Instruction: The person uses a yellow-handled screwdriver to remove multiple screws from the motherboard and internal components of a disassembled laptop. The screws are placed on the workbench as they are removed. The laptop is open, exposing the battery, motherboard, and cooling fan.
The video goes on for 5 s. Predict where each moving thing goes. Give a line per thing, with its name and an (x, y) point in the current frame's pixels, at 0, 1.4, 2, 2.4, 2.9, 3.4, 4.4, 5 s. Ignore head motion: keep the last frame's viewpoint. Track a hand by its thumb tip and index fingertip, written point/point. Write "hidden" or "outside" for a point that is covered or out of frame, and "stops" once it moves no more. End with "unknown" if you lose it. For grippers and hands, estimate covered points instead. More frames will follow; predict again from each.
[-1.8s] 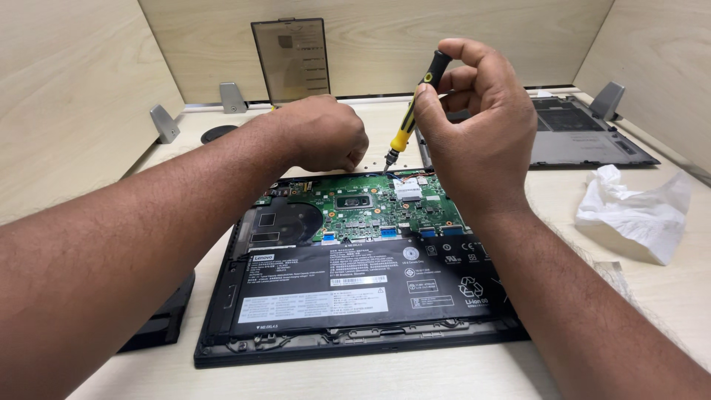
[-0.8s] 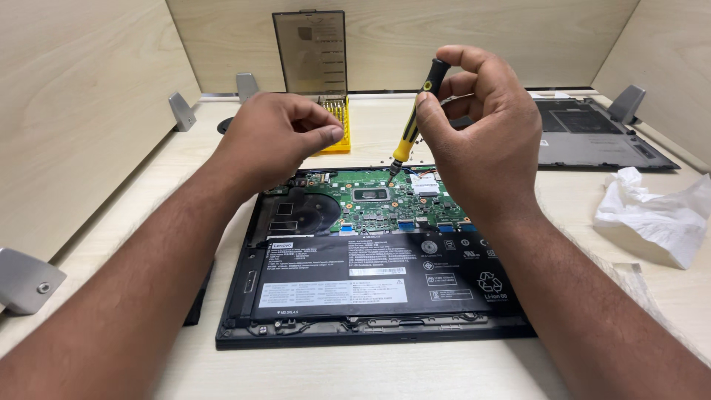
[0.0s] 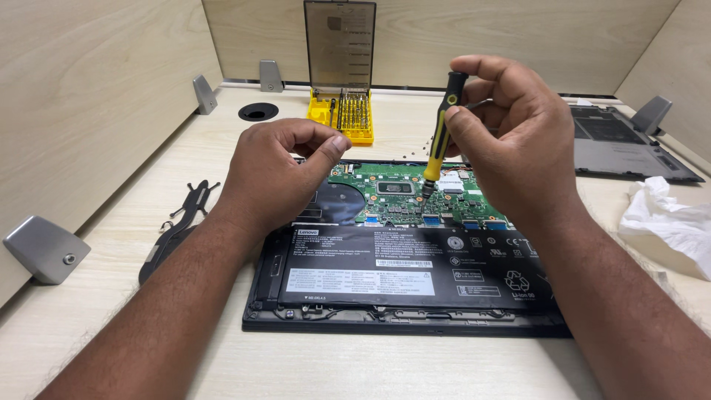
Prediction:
yellow and black screwdriver: (441, 136) (554, 144) (571, 175) (586, 191) (634, 204) (631, 198) (623, 199) (619, 199)
left hand: (343, 143)/(337, 150) (380, 183)/(373, 190) (379, 185)/(372, 191) (382, 187)/(375, 194) stops
right hand: (456, 110)/(461, 67) (572, 117)/(578, 79) (588, 146)/(586, 104) (609, 161)/(611, 119) (665, 182)/(688, 132) (658, 184)/(693, 136) (645, 186)/(677, 142) (641, 188)/(677, 143)

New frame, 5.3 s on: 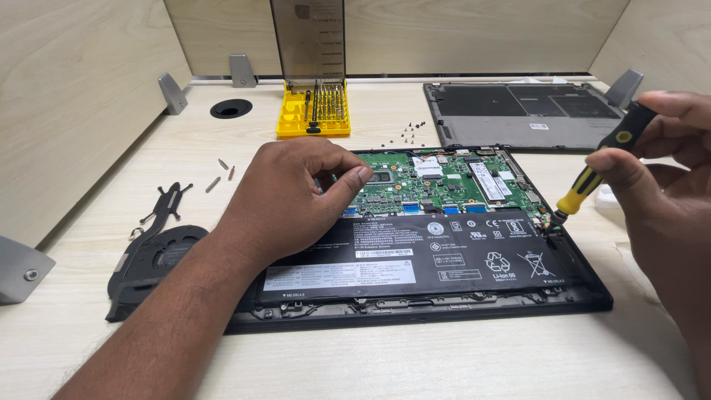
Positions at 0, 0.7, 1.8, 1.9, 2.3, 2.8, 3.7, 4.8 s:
right hand: (590, 159)/(641, 109) (584, 154)/(637, 101) (601, 142)/(636, 96) (601, 148)/(631, 98) (594, 147)/(626, 97) (600, 148)/(630, 98) (590, 146)/(627, 95) (603, 144)/(631, 98)

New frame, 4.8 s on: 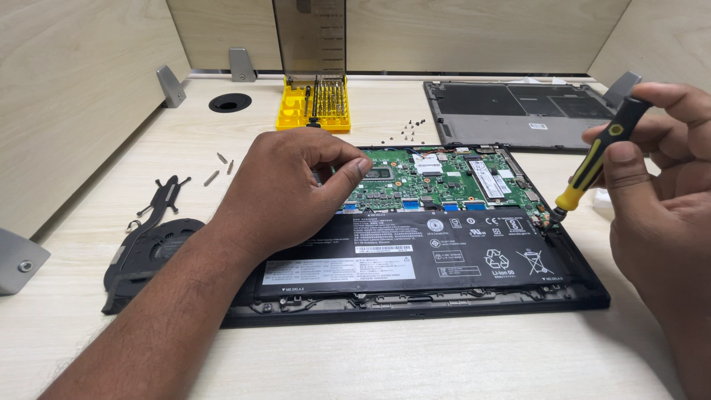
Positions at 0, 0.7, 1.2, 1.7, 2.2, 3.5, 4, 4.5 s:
yellow and black screwdriver: (591, 164) (589, 166) (588, 165) (588, 164) (592, 165) (596, 164) (614, 160) (574, 138)
tiny screw: hidden hidden hidden hidden hidden hidden (552, 227) (499, 197)
left hand: (364, 167)/(357, 172) (363, 170)/(357, 174) (364, 169)/(357, 173) (364, 169)/(357, 173) (364, 168)/(357, 172) (365, 168)/(360, 171) (364, 168)/(359, 172) (443, 216)/(432, 212)
right hand: (606, 142)/(635, 95) (591, 145)/(636, 95) (597, 145)/(639, 93) (596, 142)/(635, 96) (606, 143)/(644, 98) (587, 144)/(647, 98) (620, 151)/(673, 107) (602, 117)/(647, 81)

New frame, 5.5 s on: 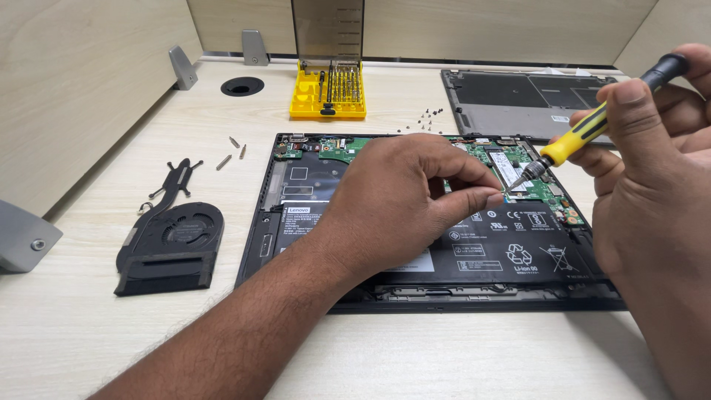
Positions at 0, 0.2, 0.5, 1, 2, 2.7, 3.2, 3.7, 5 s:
yellow and black screwdriver: (589, 127) (590, 128) (596, 133) (600, 138) (681, 164) (651, 168) (647, 171) (645, 168) (628, 170)
left hand: (499, 203)/(487, 196) (491, 197)/(482, 191) (393, 94)/(395, 94) (387, 120)/(390, 119) (451, 141)/(443, 138) (434, 145)/(426, 141) stops
right hand: (632, 106)/(659, 78) (633, 106)/(662, 77) (633, 101)/(678, 79) (639, 102)/(683, 70) (703, 135)/outside (664, 140)/outside (658, 142)/outside (633, 151)/(706, 108) (641, 149)/(686, 101)

